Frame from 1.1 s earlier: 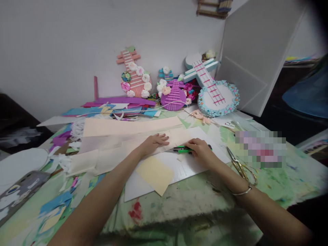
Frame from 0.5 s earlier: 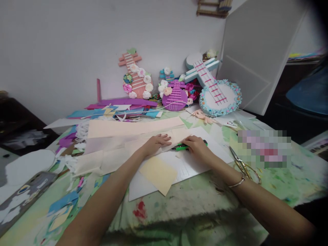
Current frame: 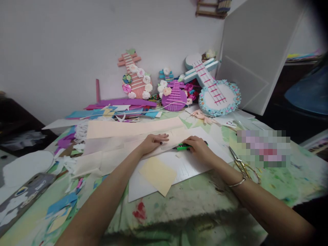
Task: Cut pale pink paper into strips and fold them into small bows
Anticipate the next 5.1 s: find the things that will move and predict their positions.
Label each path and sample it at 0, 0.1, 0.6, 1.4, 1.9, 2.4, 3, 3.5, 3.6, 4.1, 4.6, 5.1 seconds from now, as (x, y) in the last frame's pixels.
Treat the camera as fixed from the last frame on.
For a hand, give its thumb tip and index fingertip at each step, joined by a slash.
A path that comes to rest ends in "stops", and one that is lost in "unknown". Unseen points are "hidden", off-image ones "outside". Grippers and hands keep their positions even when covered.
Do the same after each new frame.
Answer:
green utility knife: (184, 147) (184, 147) (181, 147) (186, 150) (182, 150) (186, 151) (199, 147) (213, 136) (215, 135) (217, 134) (217, 133) (223, 130)
small pale pink paper piece: hidden hidden hidden hidden hidden hidden hidden hidden hidden (184, 128) (185, 127) (194, 128)
left hand: (163, 144)/(170, 140) (162, 145)/(169, 140) (164, 145)/(170, 144) (166, 145)/(170, 144) (166, 145)/(170, 144) (166, 144)/(170, 144) (164, 142)/(167, 137) (168, 137)/(168, 130) (168, 137)/(167, 131) (184, 120)/(181, 120) (189, 120)/(185, 120) (199, 120)/(197, 121)
right hand: (192, 148)/(182, 145) (191, 148)/(180, 145) (188, 146)/(179, 144) (193, 150)/(184, 148) (189, 150)/(181, 148) (192, 151)/(183, 149) (210, 149)/(199, 145) (218, 142)/(213, 135) (219, 142)/(214, 134) (221, 140)/(217, 133) (222, 139)/(217, 132) (225, 137)/(223, 129)

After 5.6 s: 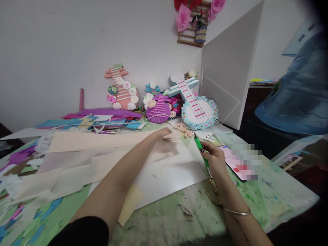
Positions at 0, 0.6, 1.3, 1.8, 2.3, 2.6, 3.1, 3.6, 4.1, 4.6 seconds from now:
green utility knife: (199, 145) (199, 145) (200, 145) (207, 143) (208, 143) (216, 142) (214, 142) (213, 142) stops
small pale pink paper piece: (171, 137) (167, 136) (172, 176) (172, 146) (183, 135) (194, 135) (181, 143) (167, 146) (168, 142) (178, 144)
left hand: (177, 130)/(177, 133) (172, 131)/(170, 131) (175, 168)/(180, 162) (179, 145)/(182, 141) (190, 128)/(192, 123) (201, 129)/(203, 124) (186, 139)/(189, 132) (172, 142)/(176, 138) (172, 137)/(176, 135) (184, 141)/(187, 139)
right hand: (199, 151)/(199, 143) (199, 151)/(199, 143) (200, 150)/(200, 143) (206, 149)/(207, 141) (207, 149)/(209, 140) (213, 148)/(218, 140) (212, 148)/(215, 140) (210, 149)/(214, 140) stops

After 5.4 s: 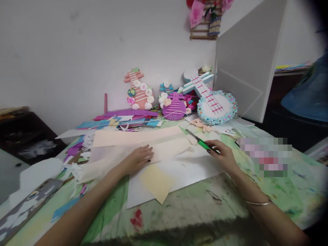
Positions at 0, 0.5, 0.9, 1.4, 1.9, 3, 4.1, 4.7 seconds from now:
green utility knife: (203, 144) (181, 154) (183, 157) (184, 157) (182, 149) (174, 157) stops
left hand: (149, 159)/(154, 154) (154, 149)/(155, 145) (152, 148)/(153, 145) (152, 148)/(153, 146) (154, 144)/(155, 146) (159, 150)/(163, 144) (151, 144)/(155, 145) (152, 145)/(153, 141)
right hand: (208, 150)/(204, 144) (192, 156)/(184, 152) (193, 161)/(185, 156) (194, 159)/(185, 155) (192, 150)/(184, 148) (184, 158)/(174, 155) (182, 157)/(173, 154) (181, 157)/(173, 154)

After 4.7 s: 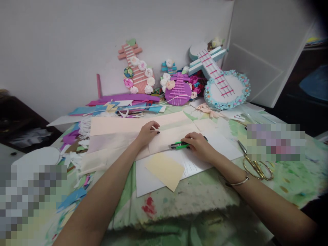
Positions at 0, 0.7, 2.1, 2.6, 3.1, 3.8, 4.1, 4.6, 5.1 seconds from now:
left hand: (157, 132)/(158, 128) (157, 133)/(159, 136) (155, 132)/(159, 135) (154, 132)/(159, 135) (158, 133)/(159, 137) (165, 141)/(160, 138) stops

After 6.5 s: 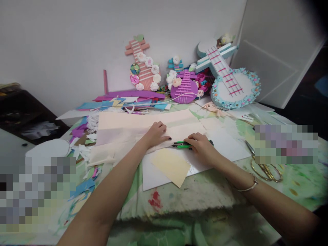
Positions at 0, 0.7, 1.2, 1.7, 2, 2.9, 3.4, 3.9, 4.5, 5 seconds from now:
green utility knife: (183, 145) (182, 146) (183, 147) (180, 148) (179, 147) (177, 150) (206, 136) (245, 120) (259, 116) (264, 115)
thin pale pink paper sheet: (134, 139) (133, 139) (133, 139) (133, 139) (133, 139) (133, 139) (132, 138) (141, 132) (167, 135) (167, 135)
left hand: (171, 138)/(166, 134) (171, 139)/(165, 134) (171, 139)/(165, 134) (170, 139)/(165, 133) (171, 139)/(165, 133) (171, 138)/(165, 134) (158, 126)/(160, 125) (168, 128)/(166, 128) (221, 121)/(225, 117) (218, 126)/(220, 116)
right hand: (194, 145)/(183, 143) (192, 145)/(182, 143) (192, 147)/(182, 144) (190, 147)/(180, 145) (189, 147)/(179, 145) (188, 150)/(178, 149) (216, 140)/(206, 134) (247, 125)/(245, 116) (258, 122)/(257, 114) (264, 121)/(264, 112)

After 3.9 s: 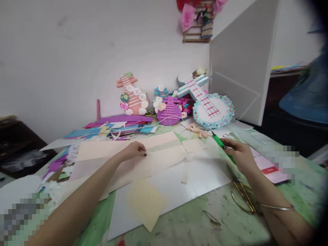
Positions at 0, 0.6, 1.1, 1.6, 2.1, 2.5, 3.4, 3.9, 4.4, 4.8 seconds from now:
green utility knife: (219, 142) (230, 138) (232, 137) (240, 137) (238, 138) (236, 137) (231, 140) (220, 144) (198, 152) (178, 147)
thin pale pink paper sheet: (110, 165) (133, 169) (133, 169) (133, 169) (133, 169) (133, 169) (145, 171) (131, 177) stops
long pale pink paper strip: (123, 145) (123, 145) (123, 145) (123, 145) (123, 145) (123, 145) (140, 143) (145, 146) (139, 147) (139, 146)
small pale pink paper piece: (193, 146) (195, 145) (193, 146) (195, 143) (221, 132) (216, 140) stops
left hand: (148, 154)/(146, 154) (200, 143)/(203, 139) (201, 147)/(203, 136) (199, 144)/(201, 135) (219, 133)/(213, 120) (186, 134)/(184, 128) (166, 132)/(165, 129) (151, 140)/(149, 142) (146, 151)/(148, 152) (147, 155)/(150, 150)
right hand: (222, 147)/(219, 138) (230, 144)/(229, 136) (233, 144)/(232, 135) (240, 143)/(241, 134) (237, 144)/(239, 134) (236, 144)/(238, 135) (230, 145)/(230, 137) (221, 150)/(219, 141) (203, 156)/(198, 150) (188, 148)/(182, 147)

